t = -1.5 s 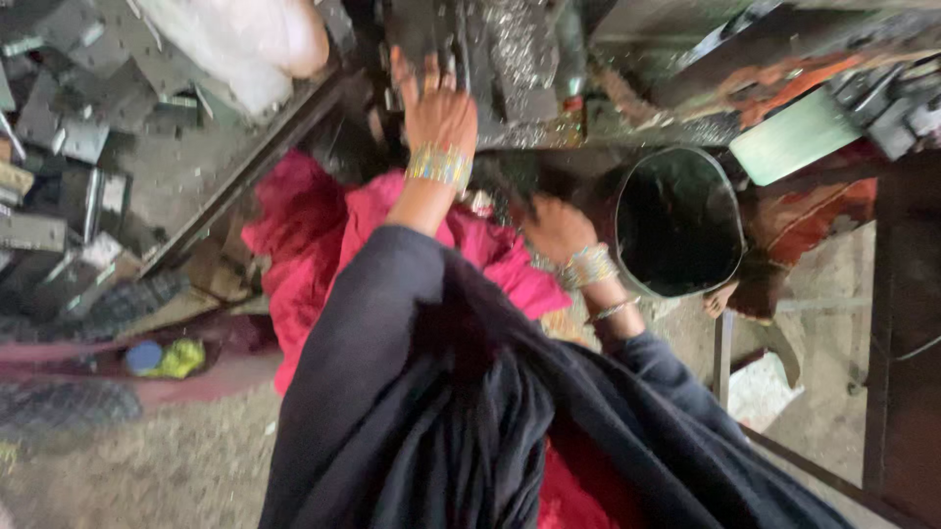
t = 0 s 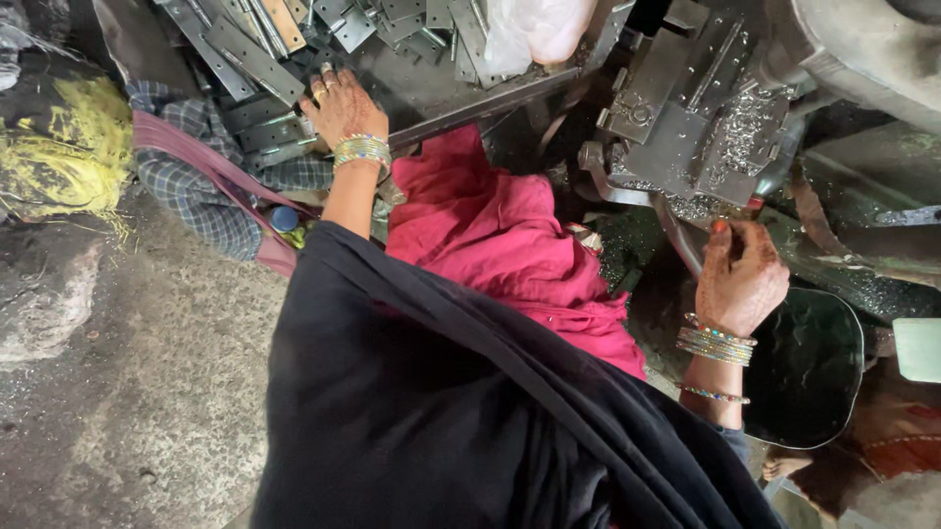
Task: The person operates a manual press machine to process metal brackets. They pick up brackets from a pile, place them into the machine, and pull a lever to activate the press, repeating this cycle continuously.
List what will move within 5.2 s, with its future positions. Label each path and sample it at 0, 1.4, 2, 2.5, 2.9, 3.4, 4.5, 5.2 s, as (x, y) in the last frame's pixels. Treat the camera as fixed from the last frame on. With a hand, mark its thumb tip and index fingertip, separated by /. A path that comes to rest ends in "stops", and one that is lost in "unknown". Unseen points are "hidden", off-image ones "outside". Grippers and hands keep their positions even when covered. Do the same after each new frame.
bent metal press lever: (678, 238) (676, 237) (677, 233) (680, 232) (684, 224) (687, 225) (649, 238) (647, 252)
steel hinge bracket: hidden hidden hidden hidden (368, 35) (664, 163) (671, 129) (675, 104)
left hand: (361, 96)/(337, 67) (373, 67)/(376, 56) (365, 96)/(355, 79) (351, 91)/(329, 74) (369, 79)/(365, 69) (651, 208)/(636, 204) (639, 173)/(624, 170) (661, 138)/(655, 119)
right hand: (721, 221)/(726, 228) (708, 227)/(723, 232) (706, 224)/(719, 232) (708, 227)/(721, 232) (703, 220)/(714, 232) (705, 229)/(716, 234) (649, 261)/(669, 264) (646, 266)/(663, 270)

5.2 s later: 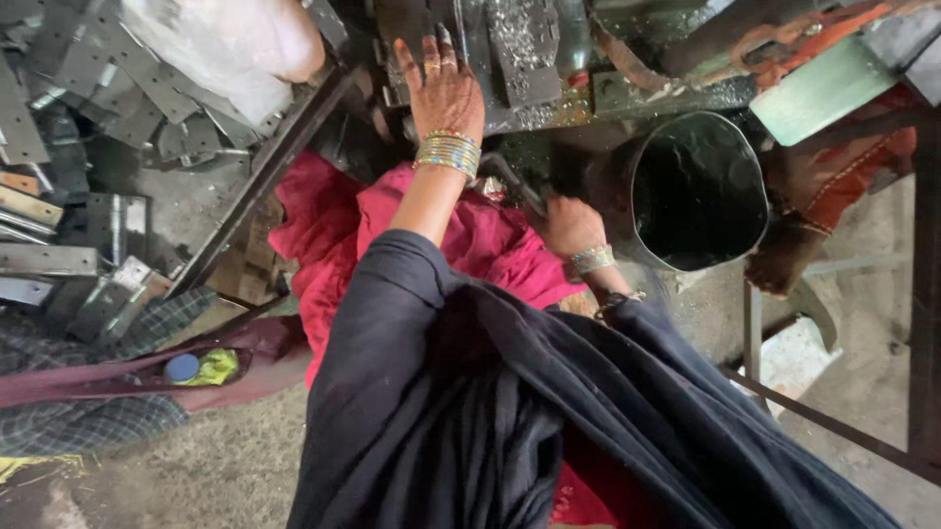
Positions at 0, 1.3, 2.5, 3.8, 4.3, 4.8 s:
bent metal press lever: (519, 185) (529, 168) (515, 186) (506, 182) (470, 216) (470, 216)
steel hinge bracket: hidden (475, 70) (459, 50) (438, 15) hidden hidden
left hand: (468, 75)/(454, 59) (455, 122)/(451, 99) (456, 95)/(451, 73) (443, 45)/(429, 26) (373, 152)/(357, 128) (172, 176)/(119, 174)
right hand: (524, 199)/(544, 192) (543, 132)/(550, 123) (519, 206)/(539, 200) (526, 201)/(541, 207) (531, 172)/(534, 165) (518, 147)/(524, 160)

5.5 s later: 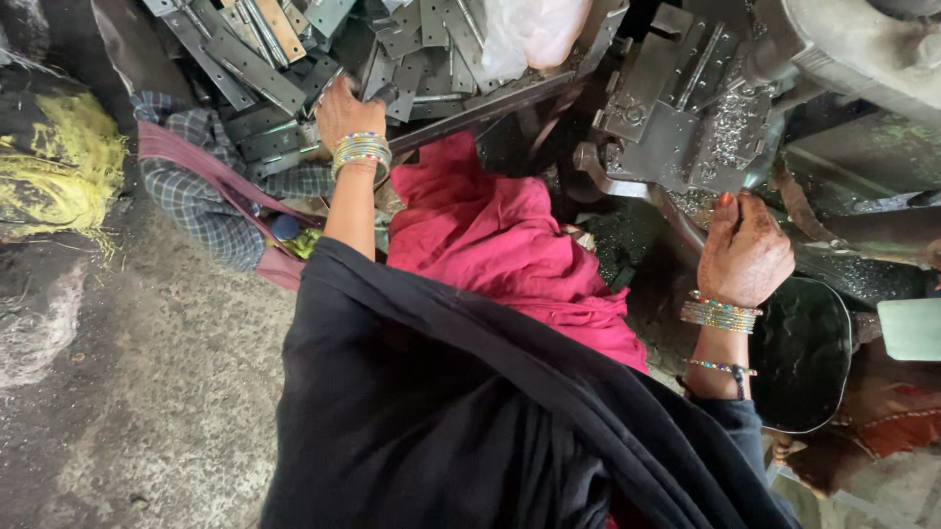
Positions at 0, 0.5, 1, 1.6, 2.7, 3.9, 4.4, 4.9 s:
bent metal press lever: (678, 222) (680, 222) (683, 225) (688, 215) (689, 211) (707, 204) (697, 200) (652, 229)
steel hinge bracket: hidden hidden hidden hidden hidden (590, 127) (654, 125) (668, 115)
steel hinge bracket: hidden hidden hidden hidden hidden (669, 142) (772, 126) (772, 126)
left hand: (374, 96)/(342, 73) (390, 106)/(362, 93) (374, 94)/(354, 85) (378, 97)/(357, 92) (408, 90)/(394, 80) (569, 111)/(581, 89) (641, 177)/(652, 160) (646, 154)/(641, 141)
right hand: (725, 196)/(730, 204) (715, 192)/(724, 199) (711, 198)/(722, 199) (710, 194)/(722, 203) (700, 197)/(716, 206) (706, 200)/(718, 215) (700, 202)/(718, 210) (650, 253)/(666, 261)

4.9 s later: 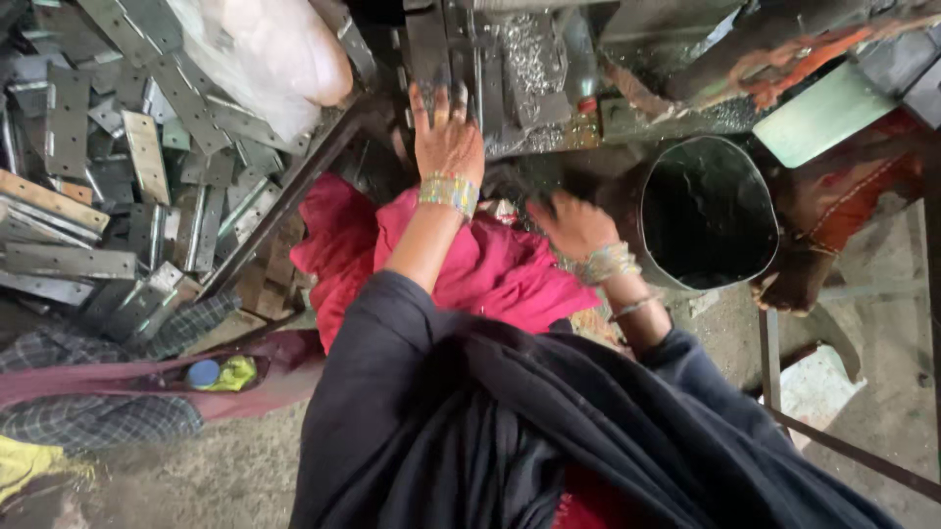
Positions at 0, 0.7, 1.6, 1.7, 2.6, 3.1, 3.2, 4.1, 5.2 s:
bent metal press lever: (518, 188) (518, 189) (529, 169) (535, 174) (525, 162) (516, 173) (519, 172) (509, 178) (520, 192)
steel hinge bracket: (470, 76) (465, 36) hidden hidden hidden hidden hidden hidden hidden
steel hinge bracket: (497, 100) (497, 100) (497, 100) (499, 111) (469, 68) (474, 82) (473, 86) (452, 57) hidden
left hand: (472, 123)/(464, 111) (472, 77)/(462, 63) (474, 145)/(467, 131) (481, 164)/(477, 131) (483, 101)/(471, 111) (473, 127)/(464, 120) (472, 130)/(464, 117) (462, 89)/(451, 79) (311, 191)/(296, 174)
right hand: (533, 207)/(555, 203) (535, 203)/(546, 215) (557, 128)/(554, 124) (560, 120)/(555, 120) (538, 128)/(564, 148) (534, 185)/(554, 197) (543, 185)/(553, 193) (538, 200)/(538, 180) (553, 155)/(551, 150)

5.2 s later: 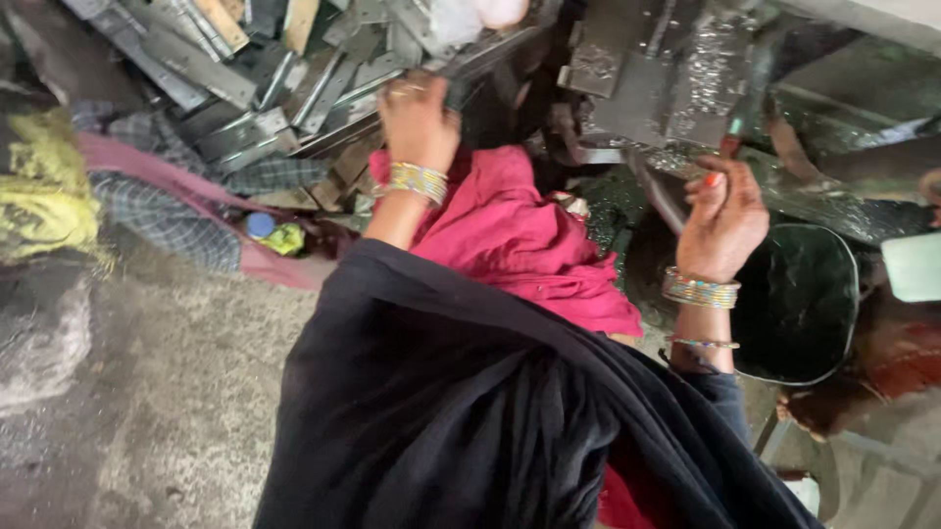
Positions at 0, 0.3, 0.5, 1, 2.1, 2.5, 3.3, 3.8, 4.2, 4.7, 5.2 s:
bent metal press lever: (657, 195) (657, 195) (657, 195) (649, 181) (624, 183) (638, 170) (631, 183) (633, 179) (626, 198) (661, 177) (662, 183)
steel hinge bracket: hidden (269, 93) (275, 84) (287, 88) (633, 61) (634, 64) (652, 34) (646, 37) (648, 34) hidden hidden
steel hinge bracket: hidden hidden hidden hidden hidden hidden hidden hidden hidden (660, 87) (625, 83)
left hand: (446, 116)/(440, 95) (351, 111)/(310, 79) (322, 126)/(294, 102) (307, 121)/(296, 113) (615, 100)/(611, 77) (608, 110)/(606, 96) (624, 87)/(618, 79) (626, 64)/(619, 58) (630, 49)/(634, 27) (623, 100)/(635, 84) (610, 97)/(614, 74)
right hand: (715, 164)/(706, 161) (700, 154)/(690, 156) (700, 155)/(690, 157) (693, 154)/(688, 160) (645, 200)/(654, 224) (670, 167)/(681, 190) (657, 212)/(656, 187) (655, 211)/(666, 225) (647, 220)/(651, 236) (720, 152)/(699, 166) (714, 158)/(696, 174)

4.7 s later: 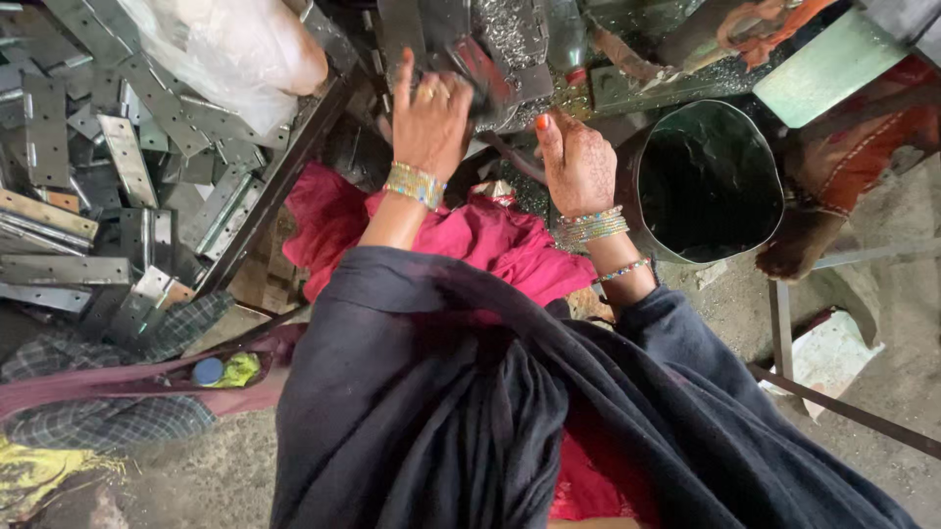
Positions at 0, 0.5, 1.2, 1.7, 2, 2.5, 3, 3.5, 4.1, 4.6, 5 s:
bent metal press lever: (513, 156) (518, 160) (522, 158) (518, 181) (510, 154) (506, 163) (508, 174) stops
steel hinge bracket: (481, 73) (456, 80) (465, 89) (462, 65) (461, 49) (448, 36) (438, 12) hidden hidden hidden hidden
left hand: (455, 100)/(458, 81) (449, 99)/(442, 77) (463, 132)/(465, 111) (458, 108)/(454, 95) (464, 96)/(451, 78) (453, 75)/(439, 48) (447, 45)/(428, 46) (365, 146)/(396, 116) (309, 199)/(369, 178) (337, 205)/(356, 185) (326, 207)/(357, 177)
right hand: (542, 116)/(541, 131) (543, 122)/(543, 139) (539, 121)/(545, 136) (528, 207)/(551, 204) (535, 179)/(555, 181) (532, 182)/(552, 197) (531, 194)/(554, 202) (558, 140)/(553, 133) (528, 129)/(518, 131) stops

